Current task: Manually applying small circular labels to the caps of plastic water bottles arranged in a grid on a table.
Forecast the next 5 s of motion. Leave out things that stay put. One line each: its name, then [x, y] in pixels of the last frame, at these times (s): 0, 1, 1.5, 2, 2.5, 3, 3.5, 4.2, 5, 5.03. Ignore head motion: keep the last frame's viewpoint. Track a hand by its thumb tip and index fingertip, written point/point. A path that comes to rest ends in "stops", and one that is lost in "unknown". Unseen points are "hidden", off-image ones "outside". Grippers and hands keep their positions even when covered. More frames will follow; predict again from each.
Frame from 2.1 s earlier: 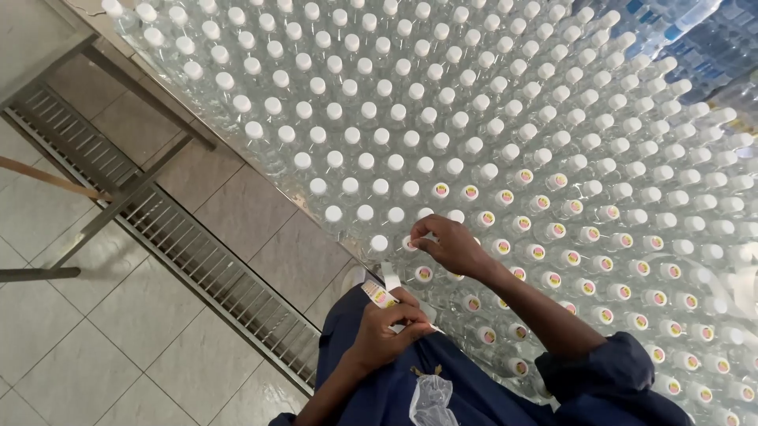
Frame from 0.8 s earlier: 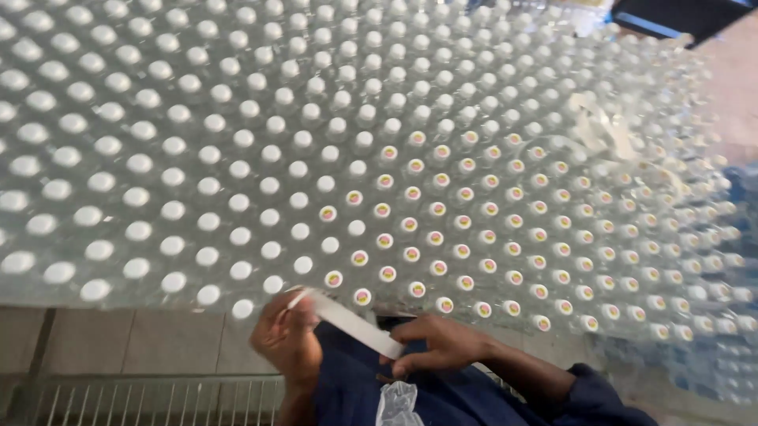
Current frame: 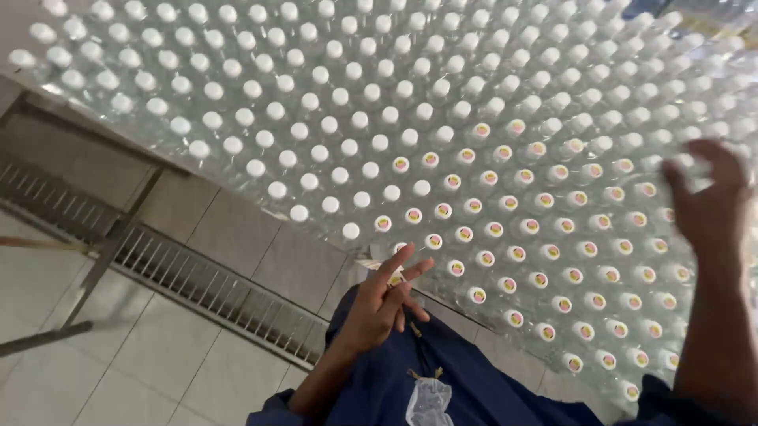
strip of round labels on white backing: [388, 275] [408, 331] [301, 252] [309, 279] [315, 256] [325, 258] [304, 242] [297, 255] [326, 240] [330, 236]
round pink and yellow sticker: hidden hidden hidden hidden hidden [336, 265] [347, 228] stops
left hand: [407, 283]/[414, 247] [395, 324]/[409, 309] [287, 253]/[278, 211] [302, 281]/[318, 279] [317, 260]/[319, 258] [325, 263]/[330, 266] [313, 247]/[312, 249] [315, 267]/[314, 270] [321, 239]/[323, 244] [323, 238]/[326, 242]

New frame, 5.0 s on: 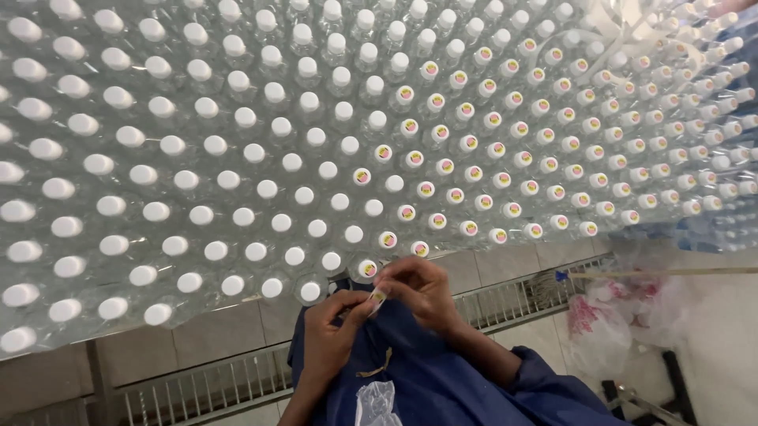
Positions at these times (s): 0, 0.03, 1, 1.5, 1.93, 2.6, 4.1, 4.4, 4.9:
strip of round labels on white backing: [375, 299] [376, 294] [360, 285] [375, 296] [373, 294] [345, 280] [330, 304] [343, 301] [338, 297]
round pink and yellow sticker: hidden hidden [369, 286] [398, 179] [393, 181] [386, 187] stops
round pink and yellow sticker: hidden hidden hidden hidden hidden hidden [336, 300] [343, 207] [334, 205]
left hand: [373, 303]/[374, 303] [373, 301]/[375, 300] [367, 289]/[368, 286] [371, 311]/[373, 309] [368, 309]/[369, 305] [347, 287]/[344, 285] [335, 300]/[329, 299] [347, 305]/[335, 288] [344, 302]/[334, 289]
right hand: [380, 287]/[382, 279] [381, 282]/[384, 277] [373, 287]/[368, 280] [400, 179]/[401, 178] [397, 180]/[396, 181] [396, 223]/[391, 219] [341, 298]/[341, 291] [348, 210]/[350, 210] [339, 203]/[343, 207]

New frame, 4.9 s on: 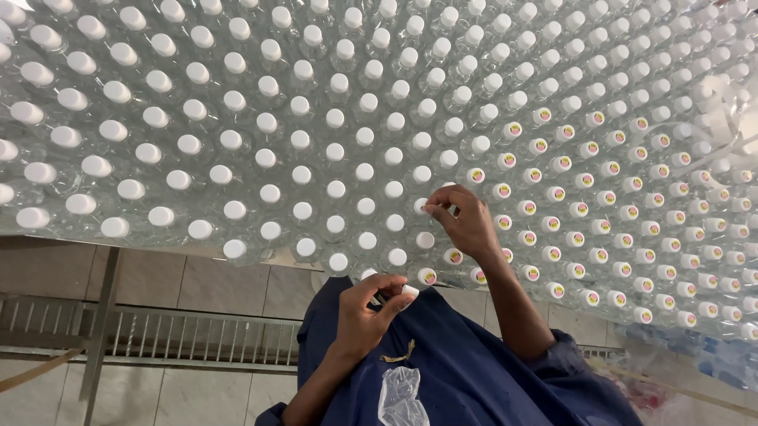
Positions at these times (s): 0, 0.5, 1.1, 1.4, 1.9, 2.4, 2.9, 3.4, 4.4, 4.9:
strip of round labels on white backing: [407, 291] [407, 290] [408, 296] [415, 292] [419, 297] [419, 301] [418, 299] [410, 297] [398, 310] [383, 314]
round pink and yellow sticker: hidden hidden hidden [424, 286] [460, 230] [453, 225] stops
round pink and yellow sticker: hidden hidden hidden hidden hidden hidden hidden hidden [409, 288] [394, 228]
left hand: [412, 297]/[406, 282] [412, 297]/[406, 282] [414, 286]/[405, 273] [418, 286]/[416, 278] [427, 298]/[414, 300] [422, 304]/[412, 305] [422, 302]/[412, 303] [415, 295]/[401, 305] [407, 287]/[402, 285] [395, 296]/[384, 297]
right hand: [427, 207]/[429, 211] [423, 205]/[427, 199] [415, 296]/[412, 278] [421, 289]/[419, 275] [455, 244]/[455, 240] [455, 225]/[455, 228] [450, 223]/[458, 210] [444, 243]/[443, 233] [411, 285]/[412, 282] [399, 227]/[404, 227]

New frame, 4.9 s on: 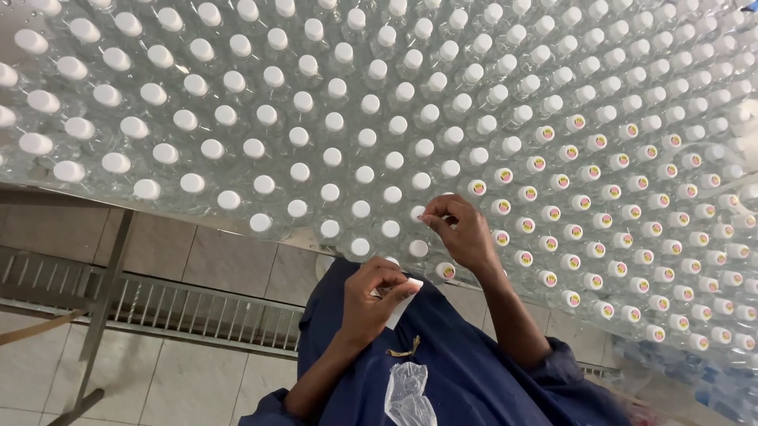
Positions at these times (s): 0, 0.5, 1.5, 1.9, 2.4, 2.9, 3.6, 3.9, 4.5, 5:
strip of round labels on white backing: [404, 301] [403, 296] [416, 296] [417, 272] [416, 280] [393, 282] [382, 279] [387, 280] [402, 298] [422, 290]
round pink and yellow sticker: hidden hidden [416, 276] [419, 268] [419, 278] [396, 228] stops
round pink and yellow sticker: hidden hidden hidden hidden hidden hidden hidden hidden [415, 276] [434, 285]
left hand: [418, 283]/[406, 283] [417, 279]/[406, 282] [418, 278]/[410, 274] [419, 273]/[418, 260] [425, 279]/[416, 278] [397, 288]/[394, 286] [384, 283]/[384, 283] [391, 282]/[388, 287] [417, 282]/[409, 271] [439, 286]/[436, 284]
right hand: [424, 217]/[429, 217] [421, 216]/[424, 213] [423, 279]/[421, 266] [427, 273]/[426, 259] [423, 279]/[421, 272] [403, 232]/[401, 233] [391, 226]/[393, 226] [394, 219]/[400, 204] [422, 277]/[418, 261] [440, 287]/[441, 280]

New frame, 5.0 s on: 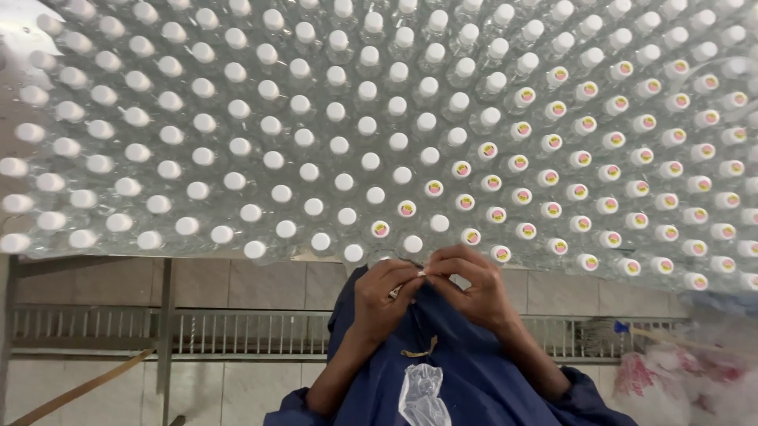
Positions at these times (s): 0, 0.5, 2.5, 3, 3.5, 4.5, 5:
strip of round labels on white backing: [409, 282] [441, 308] [407, 262] [396, 264] [378, 274] [402, 321] [399, 321]
round pink and yellow sticker: [422, 273] [444, 222] [438, 214] stops
left hand: [426, 274]/[423, 272] [449, 307]/[438, 311] [394, 264]/[395, 262] [397, 271]/[398, 261] [382, 271]/[387, 268] [407, 325]/[397, 327] [404, 325]/[394, 326]
right hand: [426, 274]/[426, 268] [447, 229]/[448, 227] [433, 268]/[433, 258] [416, 267]/[417, 261] [392, 271]/[391, 259] [388, 265]/[387, 267] [383, 263]/[384, 263]

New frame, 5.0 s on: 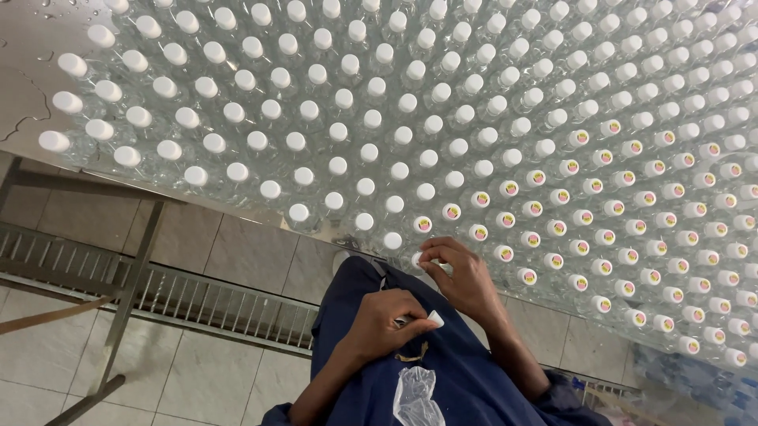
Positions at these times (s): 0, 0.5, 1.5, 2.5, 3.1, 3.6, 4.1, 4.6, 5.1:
strip of round labels on white backing: [434, 319] [434, 317] [420, 281] [438, 299] [437, 297] [434, 296] [429, 281] [443, 281] [445, 290]
round pink and yellow sticker: hidden hidden [437, 278] [457, 248] stops
round pink and yellow sticker: hidden hidden hidden hidden hidden hidden [441, 275] [451, 277] [463, 180]
left hand: [440, 324]/[425, 324] [440, 321]/[426, 320] [433, 285]/[419, 263] [446, 296]/[434, 301] [444, 295]/[431, 300] [443, 290]/[430, 300] [445, 284]/[438, 263] [450, 278]/[442, 281] [449, 283]/[439, 292]
right hand: [422, 262]/[422, 263] [419, 266]/[422, 254] [435, 283]/[437, 270] [455, 251]/[456, 249] [450, 243]/[453, 240] [471, 235]/[469, 226] [443, 278]/[445, 263] [453, 277]/[455, 271] [466, 185]/[465, 181]

